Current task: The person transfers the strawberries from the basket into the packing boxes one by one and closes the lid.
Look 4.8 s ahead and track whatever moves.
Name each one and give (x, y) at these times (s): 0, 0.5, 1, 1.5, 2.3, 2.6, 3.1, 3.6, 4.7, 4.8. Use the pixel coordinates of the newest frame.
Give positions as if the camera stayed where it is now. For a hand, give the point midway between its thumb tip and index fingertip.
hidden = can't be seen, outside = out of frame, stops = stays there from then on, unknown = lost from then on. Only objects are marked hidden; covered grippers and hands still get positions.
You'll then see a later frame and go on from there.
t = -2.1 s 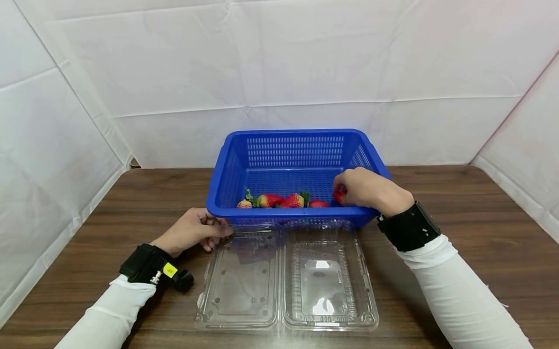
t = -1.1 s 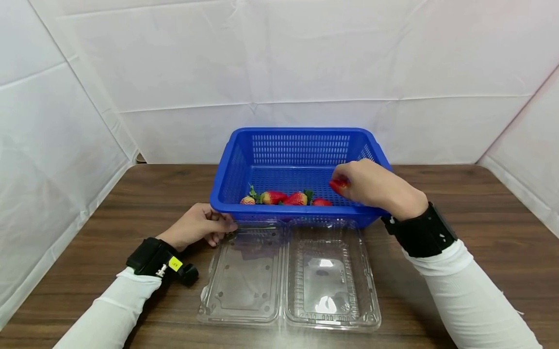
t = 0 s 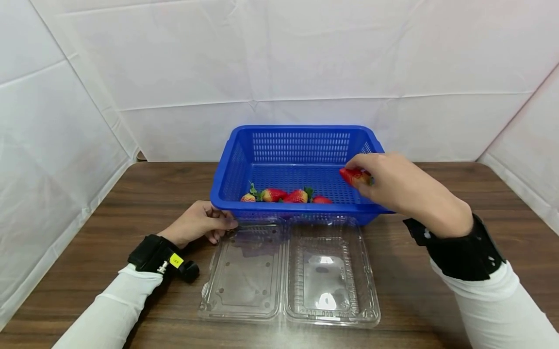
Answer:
large strawberry with green leaves: (354, 177) (345, 187) (328, 213) (315, 247) (308, 283) (306, 289) (307, 293) (306, 296) (310, 303) (310, 303)
right hand: (350, 179) (340, 189) (325, 216) (313, 250) (310, 282) (311, 289) (314, 289) stops

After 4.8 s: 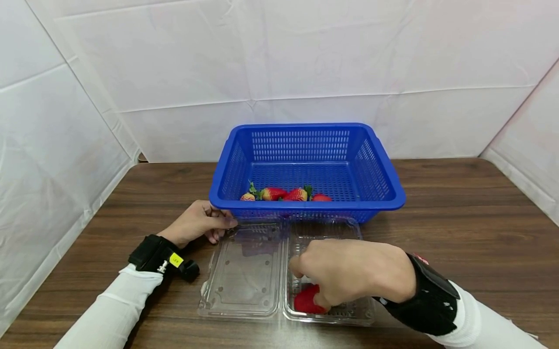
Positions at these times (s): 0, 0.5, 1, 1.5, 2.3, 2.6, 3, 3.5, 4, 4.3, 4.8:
right hand: (314, 289) (308, 249) (312, 198) (327, 182) (335, 184) (336, 188) (336, 193) (338, 199) (338, 203) stops

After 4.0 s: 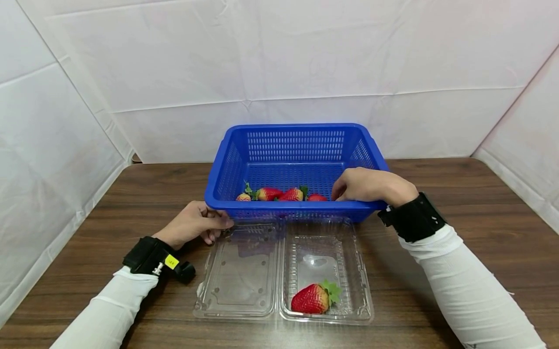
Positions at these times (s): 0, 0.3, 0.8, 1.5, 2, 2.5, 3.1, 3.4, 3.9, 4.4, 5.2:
right hand: (333, 203) (334, 203) (336, 203) (333, 202) (332, 196) (335, 191) (335, 189) (336, 192) (335, 192) (335, 191) (334, 185)

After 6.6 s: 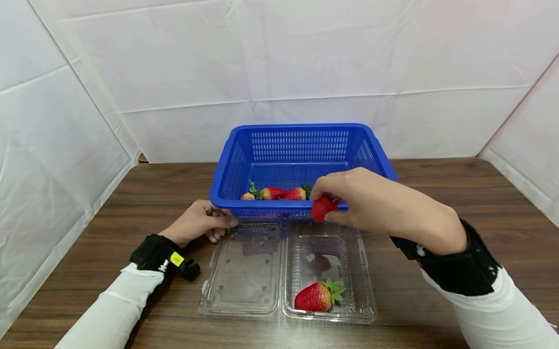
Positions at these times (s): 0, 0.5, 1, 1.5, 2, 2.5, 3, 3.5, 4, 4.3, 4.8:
small round red strawberry: (323, 208) (314, 227) (308, 245) (306, 264) (304, 272) (304, 275) stops
right hand: (319, 213) (310, 232) (307, 248) (305, 265) (303, 272) (305, 275) (306, 277) (304, 274) (299, 261) (295, 248) (295, 215)

